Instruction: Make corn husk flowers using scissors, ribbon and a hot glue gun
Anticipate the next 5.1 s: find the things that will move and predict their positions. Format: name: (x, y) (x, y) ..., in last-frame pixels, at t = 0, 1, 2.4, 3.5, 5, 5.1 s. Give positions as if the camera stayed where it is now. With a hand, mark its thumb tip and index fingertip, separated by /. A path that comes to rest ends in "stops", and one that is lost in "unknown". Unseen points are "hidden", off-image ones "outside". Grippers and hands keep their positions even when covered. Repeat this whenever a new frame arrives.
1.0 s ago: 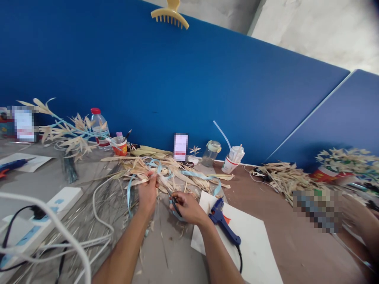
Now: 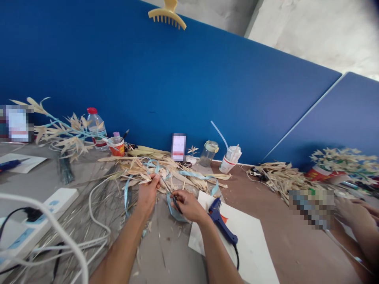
black-handled scissors: (172, 197) (175, 197) (173, 197) (182, 200) (188, 207) (188, 207)
small corn husk flower: (161, 178) (165, 178) (164, 181) (161, 182) (163, 186) (163, 186)
right hand: (174, 203)/(169, 199) (174, 200)/(171, 198) (171, 200)/(169, 195) (176, 199)/(175, 196) (183, 210)/(180, 210) (183, 210)/(180, 210)

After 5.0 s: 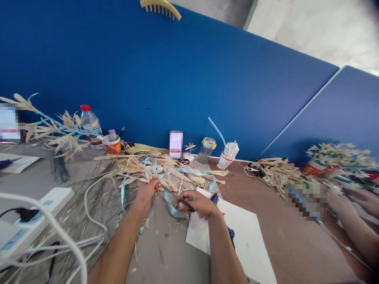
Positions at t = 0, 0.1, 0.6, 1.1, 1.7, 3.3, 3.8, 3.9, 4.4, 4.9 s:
black-handled scissors: (185, 204) (185, 204) (185, 205) (183, 189) (180, 194) stops
small corn husk flower: (160, 183) (160, 183) (160, 183) (159, 179) (165, 181) (169, 181) (169, 182) (172, 181) (174, 182) (173, 186)
left hand: (161, 179)/(157, 183) (161, 179)/(157, 184) (161, 179)/(157, 183) (161, 175)/(157, 176) (169, 180)/(168, 183) (168, 179)/(169, 183) (169, 180)/(169, 182) (171, 183)/(171, 180) (174, 185)/(172, 185) (173, 189)/(176, 187)
right hand: (180, 207)/(177, 207) (180, 207)/(177, 207) (180, 209)/(177, 208) (183, 192)/(180, 182) (182, 192)/(186, 180) (172, 183)/(172, 184) (172, 185)/(173, 187) (176, 182)/(176, 185) (182, 183)/(180, 185) unknown

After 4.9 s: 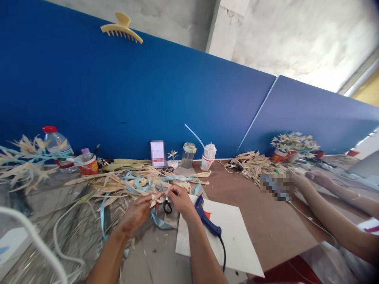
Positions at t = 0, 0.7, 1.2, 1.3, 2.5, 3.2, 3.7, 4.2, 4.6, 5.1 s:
left hand: (156, 201)/(160, 198) (160, 203)/(159, 198) (159, 203)/(157, 198) (157, 201)/(156, 197) (158, 199)/(158, 195) (158, 200)/(157, 196) (155, 197)/(153, 195) (154, 197)/(150, 198) (159, 200)/(154, 199) (158, 201)/(155, 200)

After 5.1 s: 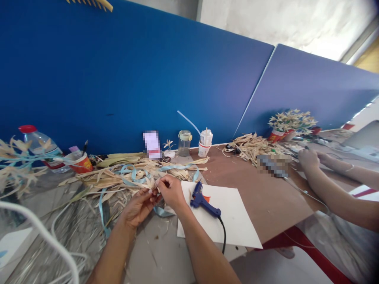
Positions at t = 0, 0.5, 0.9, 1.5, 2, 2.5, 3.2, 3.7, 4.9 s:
blue hot glue gun: (201, 201) (201, 201) (201, 201) (201, 201) (201, 201) (201, 201) (201, 201) (198, 198) (188, 190)
right hand: (160, 182)/(158, 186) (159, 183)/(159, 188) (157, 183)/(158, 188) (156, 184)/(155, 188) (156, 185)/(155, 189) (158, 182)/(159, 187) (187, 187)/(186, 182) (206, 208)/(201, 199) (192, 198)/(185, 203)

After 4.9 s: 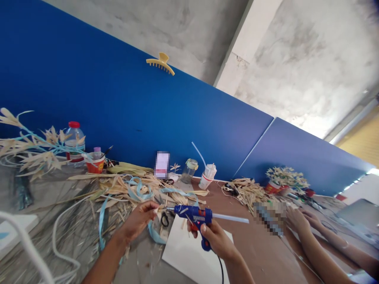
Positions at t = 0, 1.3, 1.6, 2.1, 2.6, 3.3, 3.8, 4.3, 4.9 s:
blue hot glue gun: (196, 216) (191, 216) (191, 217) (199, 215) (210, 228) (206, 234) (203, 238) stops
right hand: (201, 225)/(190, 229) (191, 225)/(195, 232) (192, 225)/(193, 228) (204, 222)/(195, 228) (208, 234)/(208, 230) (179, 205)/(176, 210) (164, 202)/(165, 208) stops

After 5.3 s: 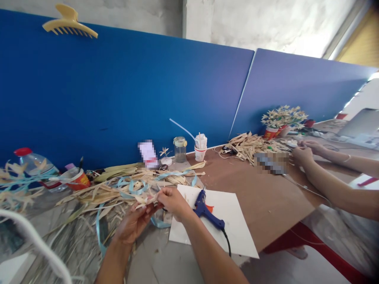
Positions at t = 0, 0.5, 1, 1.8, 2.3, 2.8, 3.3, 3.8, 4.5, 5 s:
small corn husk flower: (146, 200) (148, 204) (151, 207) (150, 205) (148, 203) (152, 207) (153, 206) (154, 206) (153, 205) (146, 201)
left hand: (149, 205)/(145, 211) (150, 210)/(151, 207) (152, 212)/(153, 209) (150, 210)/(151, 205) (149, 208)/(148, 202) (151, 212)/(153, 207) (152, 211)/(154, 207) (150, 209)/(149, 208) (150, 208)/(150, 206) (145, 203)/(145, 203)
right hand: (158, 198)/(159, 200) (161, 200)/(161, 203) (160, 204)/(160, 205) (159, 188)/(161, 197) (154, 193)/(157, 198) (152, 199)/(156, 203) (151, 198)/(156, 202) (152, 197)/(156, 200) (153, 196)/(156, 200) (152, 197)/(153, 195)

